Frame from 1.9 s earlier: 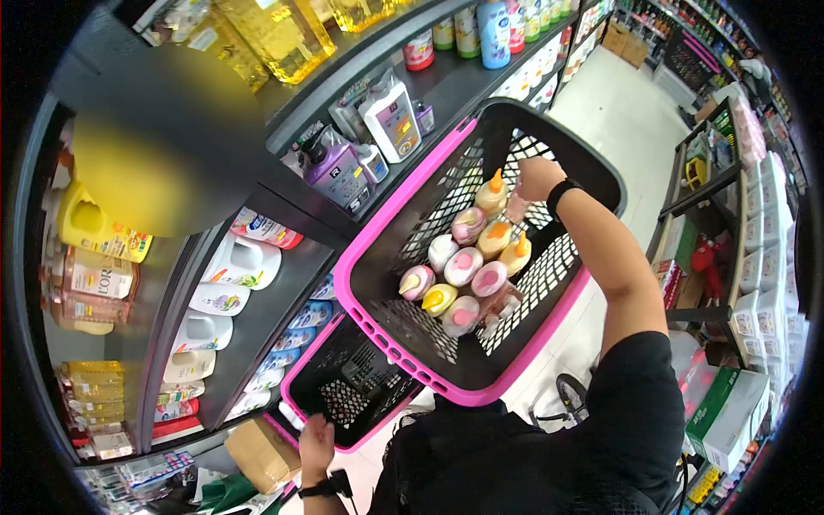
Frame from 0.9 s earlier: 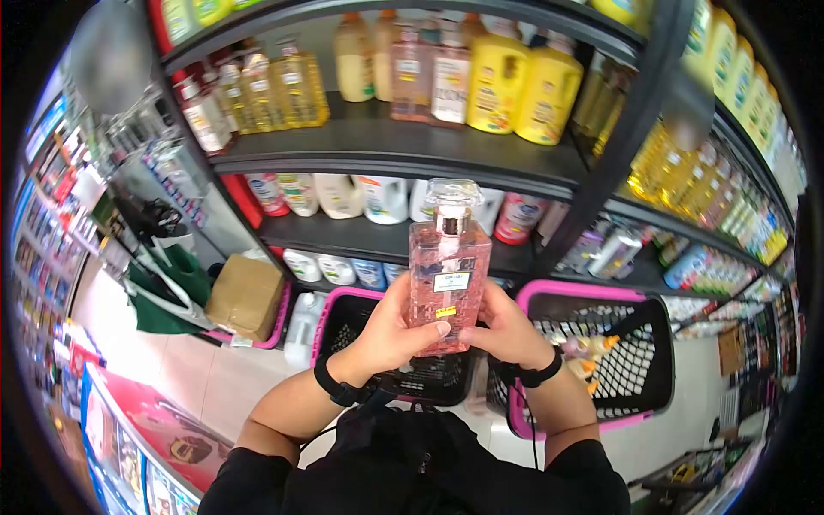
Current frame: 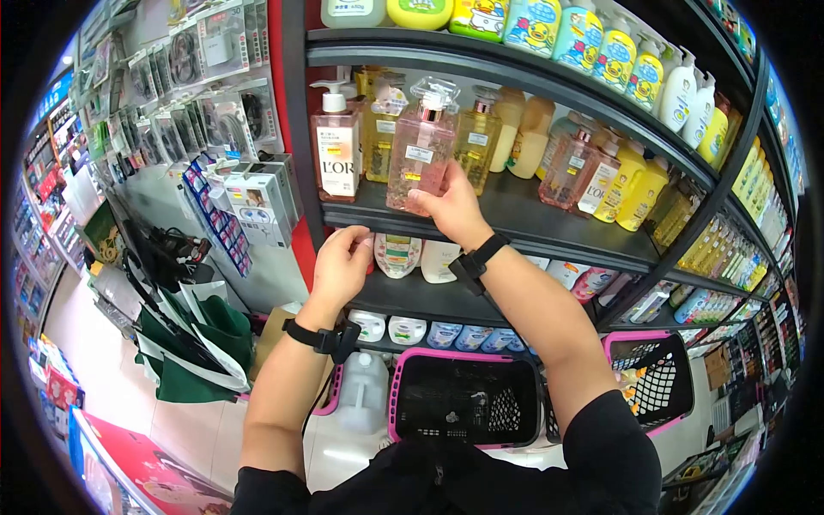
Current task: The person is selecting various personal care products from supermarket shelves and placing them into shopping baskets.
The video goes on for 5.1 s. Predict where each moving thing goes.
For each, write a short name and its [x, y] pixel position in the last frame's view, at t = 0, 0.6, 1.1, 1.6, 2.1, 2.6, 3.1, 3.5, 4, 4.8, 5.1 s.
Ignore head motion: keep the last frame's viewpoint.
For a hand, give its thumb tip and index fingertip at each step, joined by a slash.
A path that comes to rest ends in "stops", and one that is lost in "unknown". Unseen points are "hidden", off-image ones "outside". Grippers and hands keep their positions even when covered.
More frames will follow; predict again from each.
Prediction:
clear pink pump bottle: [421, 152] [393, 153] [392, 150] [393, 151] [388, 150] [403, 165] stops
pink L'OR pump bottle: [596, 433] [596, 433] [596, 433] [596, 433] [596, 433] [596, 433] [596, 433] [596, 433] [599, 430] [655, 380] [644, 374]
left hand: [368, 242]/[365, 231] [376, 230]/[362, 204] [376, 235]/[363, 203] [378, 238]/[363, 202] [374, 240]/[365, 202] [369, 237]/[354, 202] [475, 427]/[469, 419] [516, 422]/[510, 407] [516, 432]/[509, 418] [646, 396]/[657, 365] [636, 391]/[637, 368]
right hand: [412, 196]/[423, 164] [391, 190]/[406, 160] [391, 188]/[405, 159] [391, 188]/[409, 162] [389, 191]/[406, 163] [435, 245]/[459, 208] [639, 378]/[641, 375] [617, 430]/[599, 425] [616, 434]/[591, 432] [696, 380]/[686, 371] [695, 349]/[682, 334]

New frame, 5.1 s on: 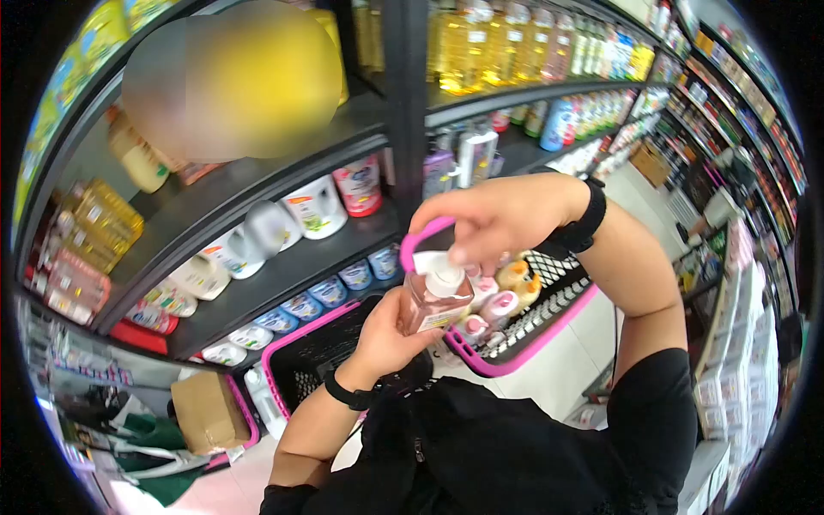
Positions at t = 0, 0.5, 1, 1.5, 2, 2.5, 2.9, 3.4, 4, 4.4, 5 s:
pink L'OR pump bottle: [435, 299] [166, 273] [101, 248] [93, 253] stops
left hand: [434, 330]/[419, 294] [195, 300]/[182, 271] [109, 313]/[105, 304] [123, 325]/[105, 307] [129, 319]/[106, 301] [133, 320]/[105, 302] [134, 321]/[107, 302] [136, 321]/[108, 301] [136, 310]/[110, 293] [257, 337]/[242, 326] [338, 399]/[324, 387]
right hand: [451, 262]/[421, 233] [195, 321]/[180, 267] [110, 272]/[110, 235] [103, 275]/[102, 240] [105, 275]/[104, 239] [102, 276]/[103, 245] [109, 281]/[109, 250] [117, 287]/[115, 252] [398, 271]/[400, 248] [491, 304]/[496, 294] [501, 345]/[498, 343]

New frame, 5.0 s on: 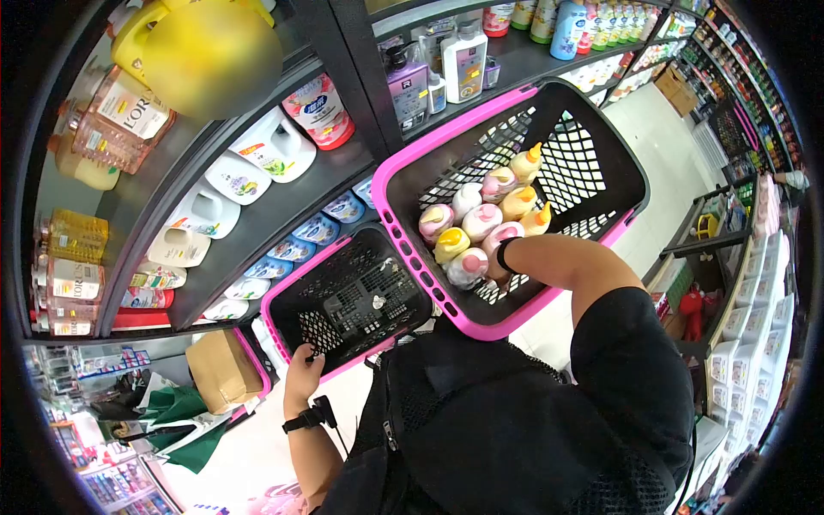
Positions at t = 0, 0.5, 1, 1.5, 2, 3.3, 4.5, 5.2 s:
pink L'OR pump bottle: [497, 270] [501, 267] [443, 224] [340, 265] [227, 278] [73, 265] [81, 246] [77, 255]
left hand: [322, 357]/[309, 343] [321, 337]/[314, 322] [421, 266]/[387, 187] [320, 352]/[336, 251] [223, 363]/[231, 293] [84, 314]/[82, 298] [129, 298]/[118, 287] [134, 297]/[125, 283]
right hand: [502, 289]/[500, 284] [517, 276]/[512, 272] [493, 215]/[492, 168] outside/[292, 44] [197, 87]/[179, 141] [83, 287]/[73, 239] [87, 267]/[81, 234] [101, 279]/[91, 241]

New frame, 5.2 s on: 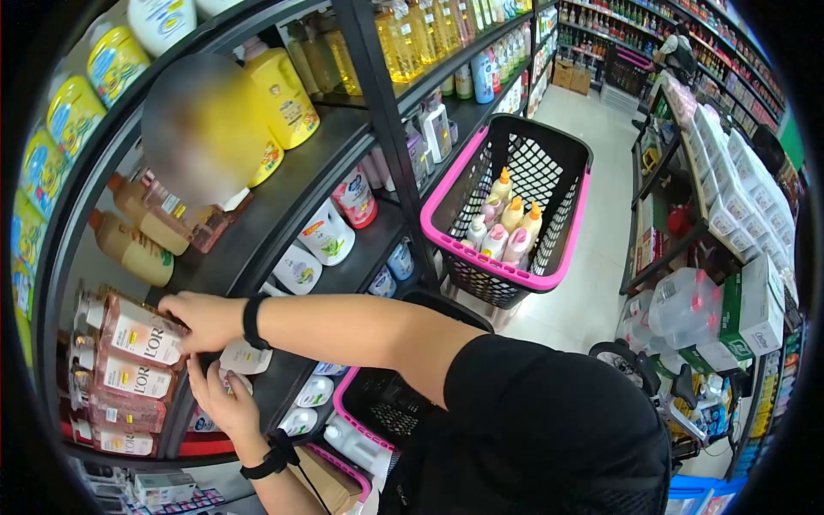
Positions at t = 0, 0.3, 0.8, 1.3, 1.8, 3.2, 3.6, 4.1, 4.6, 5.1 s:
cream jug with orange pump: [530, 223] [530, 223] [530, 223] [530, 223] [529, 226] [543, 208] [533, 168] [503, 183] [355, 161] [209, 201]
left hand: [226, 378]/[211, 364] [229, 368]/[214, 355] [275, 357]/[254, 348] [439, 371]/[424, 369] [439, 378]/[420, 379] [446, 316]/[428, 310] [503, 227]/[484, 201] [524, 236]/[496, 208] [405, 230]/[344, 203] [235, 262]/[192, 244]
right hand: [186, 352]/[166, 313] [354, 294]/[329, 265] [499, 171]/[499, 170] [516, 193]/[523, 193] [527, 221]/[528, 221] [534, 207]/[556, 210] [550, 159]/[559, 179] [521, 167]/[511, 178] [374, 143]/[344, 138] [234, 153]/[215, 166]

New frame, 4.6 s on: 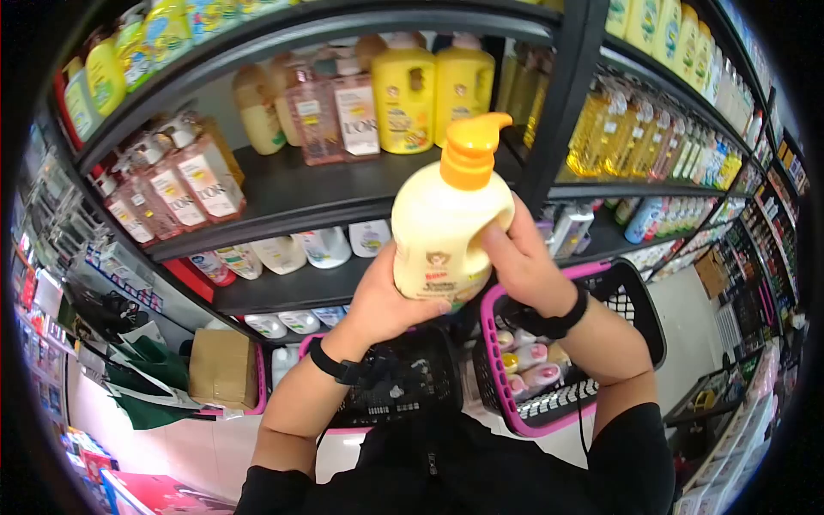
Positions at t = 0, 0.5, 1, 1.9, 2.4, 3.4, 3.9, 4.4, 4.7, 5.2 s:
cream jug with orange pump: [449, 229] [323, 148] [325, 129] [320, 124] [323, 125] [325, 136] stops
cream jug with orange pump: [562, 348] [562, 348] [562, 348] [562, 348] [562, 348] [562, 349] [572, 364] [606, 283] [486, 228] [423, 132]
left hand: [448, 306]/[428, 240] [311, 205]/[294, 160] [323, 180]/[306, 146] [332, 183]/[305, 142] [323, 177]/[306, 144] [352, 445]/[337, 435] [356, 427]/[345, 420] [420, 330]/[416, 316] [462, 287]/[460, 245] [409, 207]/[374, 163]
right hand: [483, 224]/[467, 195] [376, 123]/[357, 119] [345, 95]/[347, 108] [344, 127]/[352, 123] [341, 154]/[358, 146] [567, 353]/[566, 347] [573, 372]/[570, 363] [621, 281]/[614, 263] [533, 185]/[511, 179] [459, 81]/[444, 91]

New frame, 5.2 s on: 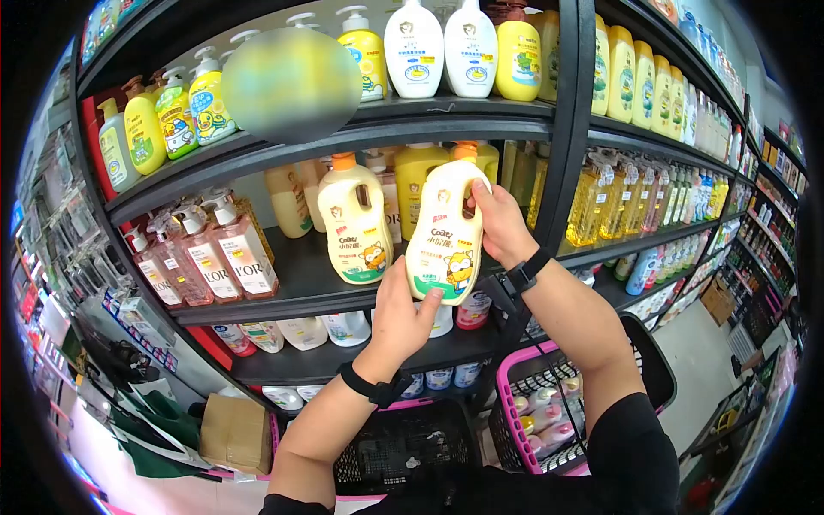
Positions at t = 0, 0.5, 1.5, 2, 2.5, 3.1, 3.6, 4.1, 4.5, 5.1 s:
cream jug with orange pump: [447, 229] [437, 209] [428, 211] [427, 211] [426, 219] stops
cream jug with orange pump: [588, 378] [588, 378] [588, 378] [588, 378] [588, 378] [588, 378] [586, 378] [587, 390] [618, 368] [522, 304]
left hand: [436, 292]/[405, 256] [443, 308]/[434, 272] [361, 259]/[345, 230] [359, 257]/[345, 231] [329, 240]/[316, 228] [529, 445]/[534, 427] [530, 445]/[534, 428] [530, 446]/[534, 427] [532, 446]/[537, 424] [516, 369]/[511, 324]
right hand: [473, 181]/[460, 190] [446, 171]/[439, 170] [449, 205]/[441, 196] [446, 206]/[441, 198] [525, 352]/[532, 325] [612, 375]/[612, 373] [597, 381]/[598, 372] [584, 393]/[588, 389] [615, 377]/[612, 364] [537, 268]/[522, 268]

